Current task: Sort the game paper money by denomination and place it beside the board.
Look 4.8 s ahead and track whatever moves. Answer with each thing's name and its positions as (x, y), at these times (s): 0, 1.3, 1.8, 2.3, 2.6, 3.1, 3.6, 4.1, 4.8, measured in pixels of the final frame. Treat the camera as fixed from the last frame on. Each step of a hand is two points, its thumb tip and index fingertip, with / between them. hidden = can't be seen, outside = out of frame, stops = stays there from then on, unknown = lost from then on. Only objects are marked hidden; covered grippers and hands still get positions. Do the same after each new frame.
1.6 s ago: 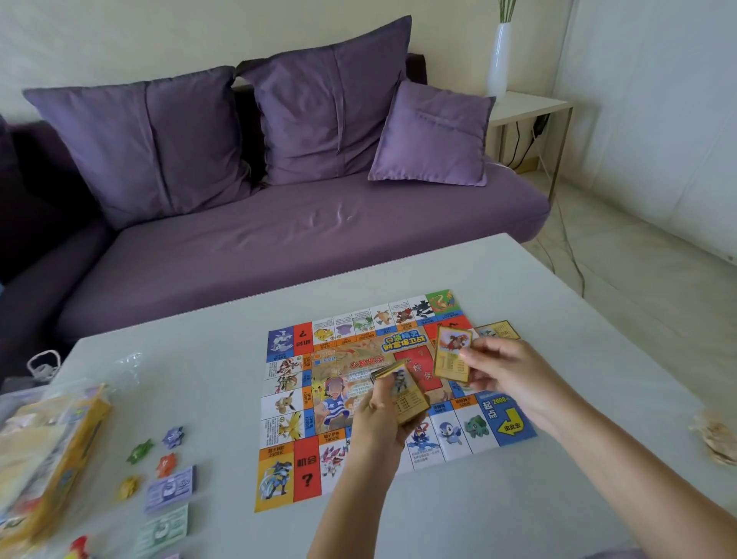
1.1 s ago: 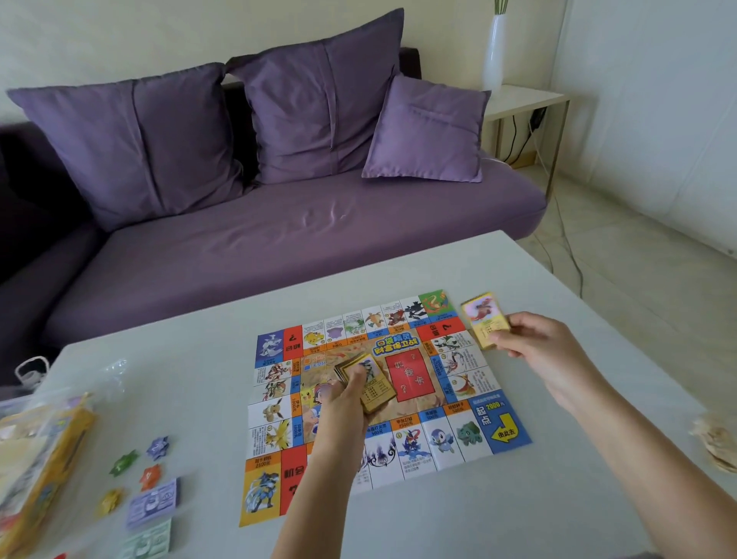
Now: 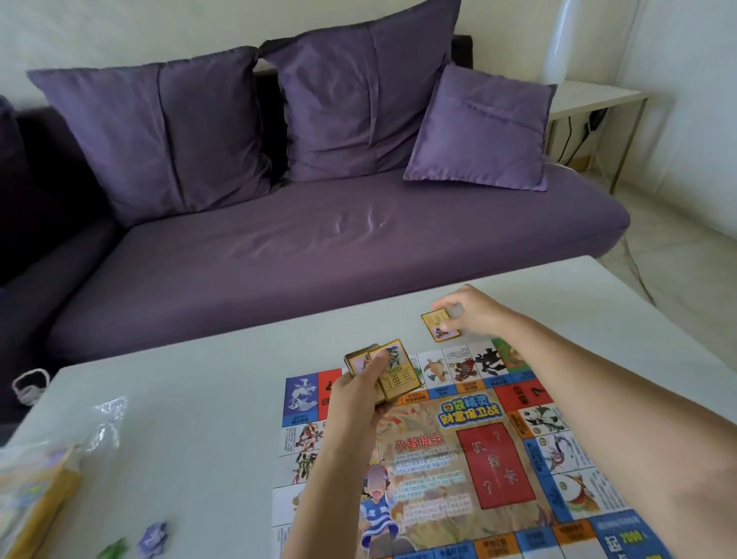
stack of game cards: (386, 370) (391, 386) (393, 432) outside outside outside outside outside outside
yellow card with blue creature: hidden (398, 381) (421, 431) outside outside outside outside outside outside
left hand: (388, 355)/(384, 366) (384, 384)/(391, 383) (409, 417)/(393, 442) outside outside outside outside outside outside
right hand: (440, 328)/(432, 308) (444, 311)/(445, 300) (423, 417)/(416, 397) outside outside outside outside outside outside

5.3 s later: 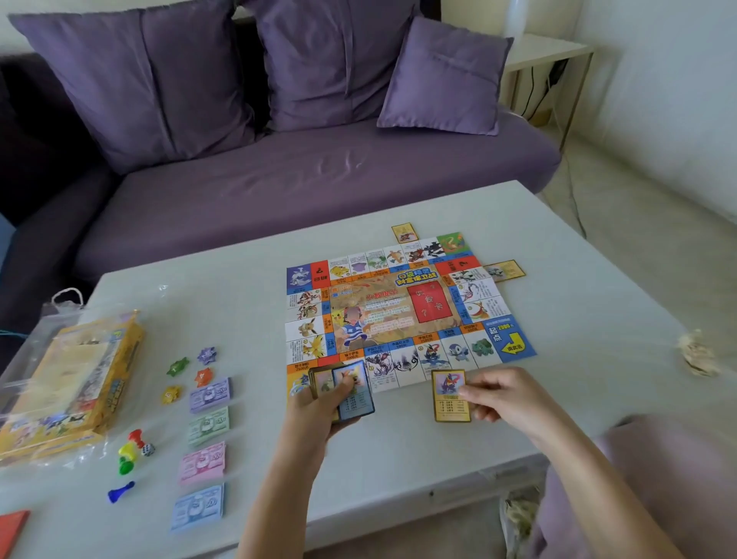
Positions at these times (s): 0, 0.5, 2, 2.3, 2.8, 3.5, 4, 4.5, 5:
stack of game cards: (343, 391) (353, 390) (321, 394) (298, 391) (311, 368) (405, 304) (353, 310) (279, 335) (230, 335)
blue card with multicolored creature: (354, 390) (365, 388) (435, 388) (432, 381) (484, 314) (518, 272) (504, 276) (440, 299) (320, 279)
yellow card with green creature: hidden hidden (323, 395) (300, 392) (321, 364) (411, 300) (359, 304) (287, 328) (238, 327)
left hand: (351, 380)/(346, 371) (362, 380)/(355, 374) (320, 380)/(337, 373) (300, 383)/(313, 379) (325, 350)/(323, 359) (406, 296)/(413, 298) (354, 309)/(356, 307) (280, 335)/(282, 329) (231, 333)/(231, 330)
right hand: (459, 394)/(458, 397) (451, 393)/(472, 403) (444, 373)/(440, 382) (445, 367)/(440, 372) (495, 310)/(495, 314) (523, 266)/(519, 271) (508, 278)/(506, 279) (441, 304)/(456, 305) (326, 274)/(327, 271)

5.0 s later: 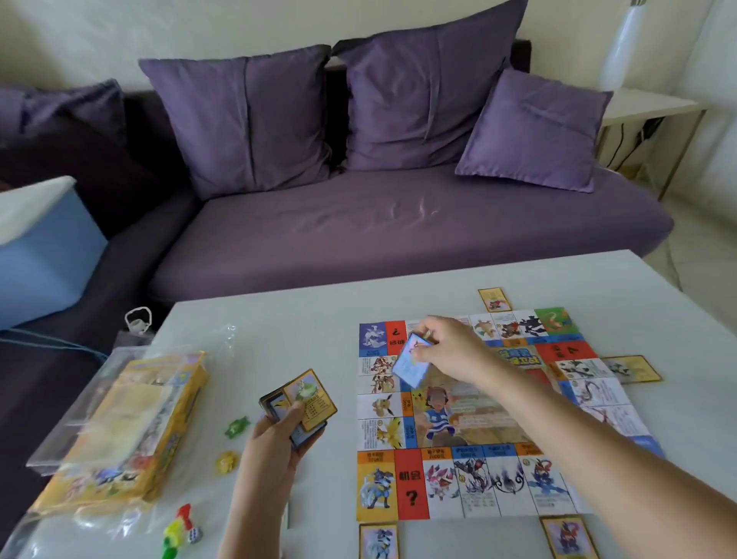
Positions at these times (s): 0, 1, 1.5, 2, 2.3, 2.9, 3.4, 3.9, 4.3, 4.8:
stack of game cards: (301, 407) (276, 412) (278, 415) (285, 419) (286, 417) (372, 359) (392, 323) (380, 327) (388, 330) (388, 332)
blue card with multicolored creature: (413, 360) (336, 386) (336, 388) (337, 389) (328, 386) stops
yellow card with green creature: (310, 399) (285, 403) (288, 406) (295, 409) (295, 409) (419, 354) (456, 295) (449, 299) stops
blue card with yellow bird: hidden hidden hidden hidden hidden (379, 357) (397, 318) (385, 321) (392, 325) (393, 326)
left hand: (301, 405)/(303, 401) (277, 410)/(279, 411) (280, 414)/(281, 415) (288, 416)/(287, 419) (289, 416)/(288, 416) (393, 357)/(388, 363) (405, 317)/(401, 322) (393, 320)/(386, 322) (399, 323)/(392, 325) (396, 329)/(394, 329)
right hand: (413, 348)/(414, 344) (326, 381)/(342, 361) (332, 378)/(349, 359) (331, 380)/(343, 369) (329, 361)/(333, 362) (412, 336)/(393, 326) (461, 291)/(461, 294) (452, 296)/(467, 296) (456, 298)/(469, 300) (459, 298)/(470, 301)

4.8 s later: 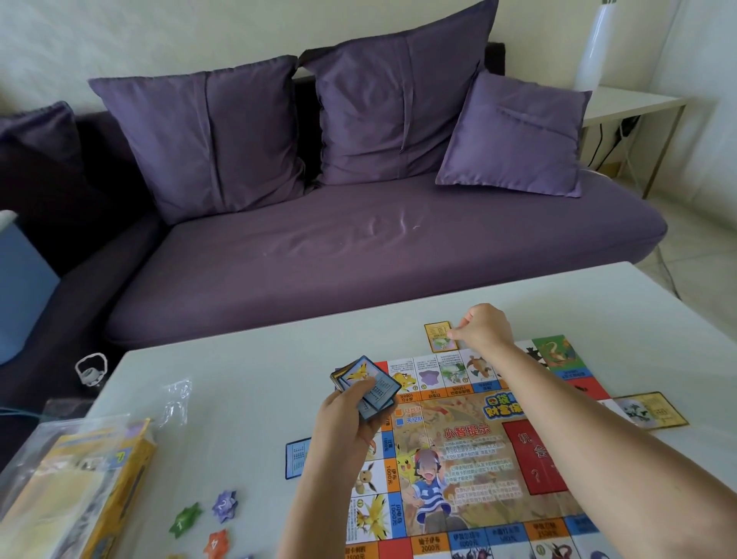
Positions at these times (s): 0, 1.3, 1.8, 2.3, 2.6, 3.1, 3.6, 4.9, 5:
stack of game cards: (366, 387) (280, 471) outside outside outside (224, 551) outside (293, 556) (284, 555)
blue card with yellow bird: (371, 384) (350, 452) (284, 540) (297, 529) (300, 530) (308, 531) stops
blue card with pale creature: hidden (283, 473) outside outside (211, 558) (235, 545) outside (407, 522) (405, 514)
left hand: (376, 383)/(373, 384) (311, 463)/(307, 450) (207, 533)/(217, 524) (214, 535)/(225, 525) (219, 533)/(230, 524) (223, 542)/(239, 519) outside (298, 527)/outside (287, 527)/outside
right hand: (448, 331)/(461, 336) (344, 428)/(344, 424) (284, 522)/(289, 517) (292, 517)/(302, 493) (294, 514)/(304, 483) (284, 482)/(296, 476) outside/(328, 558) (423, 520)/(416, 515) (425, 521)/(422, 512)

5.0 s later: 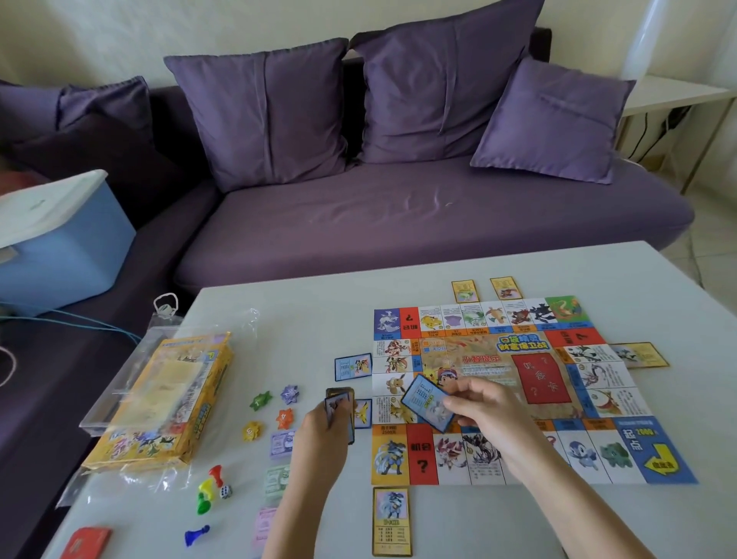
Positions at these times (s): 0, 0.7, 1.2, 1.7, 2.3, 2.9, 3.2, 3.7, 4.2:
stack of game cards: (341, 413) (346, 371) (333, 352) (321, 352) (322, 350) (336, 353) (353, 364) (425, 414) (407, 459)
blue card with pale creature: (428, 402) (420, 298) (396, 289) (386, 295) stops
blue card with dark creature: hidden hidden (333, 361) (324, 361) (325, 360) (339, 361) (362, 370) (458, 424) (499, 530)
left hand: (343, 398)/(344, 426) (348, 362)/(339, 379) (339, 341)/(346, 355) (324, 341)/(338, 340) (322, 337)/(338, 336) (336, 347)/(350, 337) (360, 360)/(365, 357) (474, 419)/(457, 426) (410, 443)/(430, 449)
right hand: (443, 403)/(442, 398) (424, 302)/(421, 277) (401, 291)/(400, 272) (390, 297)/(390, 283) (390, 299)/(391, 284) (386, 282)/(384, 280) (396, 320)/(386, 331) (468, 400)/(464, 412) (494, 504)/(520, 514)

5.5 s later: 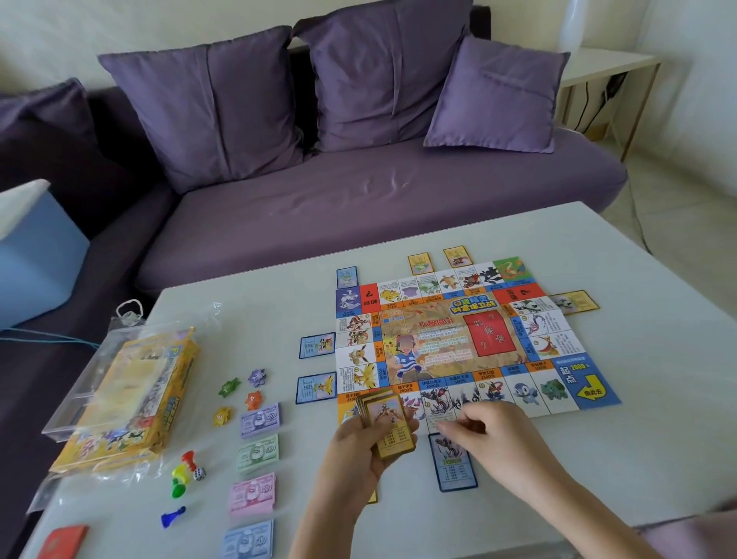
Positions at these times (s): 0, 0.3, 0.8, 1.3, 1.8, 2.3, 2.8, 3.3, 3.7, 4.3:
stack of game cards: (385, 422) (392, 425) (395, 414) (287, 351) (299, 349) (298, 350) (300, 350) (298, 349) (297, 343) (346, 360)
yellow card with pink-red creature: (390, 425) (416, 433) (433, 415) (337, 294) (314, 320) (315, 325) stops
yellow card with yellow creature: hidden hidden (406, 417) (293, 351) (304, 350) (304, 350) (306, 350) (304, 349) (304, 345) (403, 335)
left hand: (389, 421)/(399, 411) (418, 430)/(416, 424) (411, 412)/(418, 410) (290, 346)/(290, 334) (302, 346)/(306, 339) (302, 346)/(305, 339) (303, 346)/(306, 340) (302, 345)/(303, 338) (300, 342)/(303, 336) (350, 349)/(358, 345)
right hand: (435, 422)/(465, 448) (433, 419)/(434, 434) (429, 398)/(419, 369) (342, 288)/(342, 285) (317, 317)/(319, 310) (316, 323)/(314, 318) (318, 322)/(316, 318) (314, 300)/(310, 282) (314, 299)/(314, 301) (416, 333)/(413, 335)

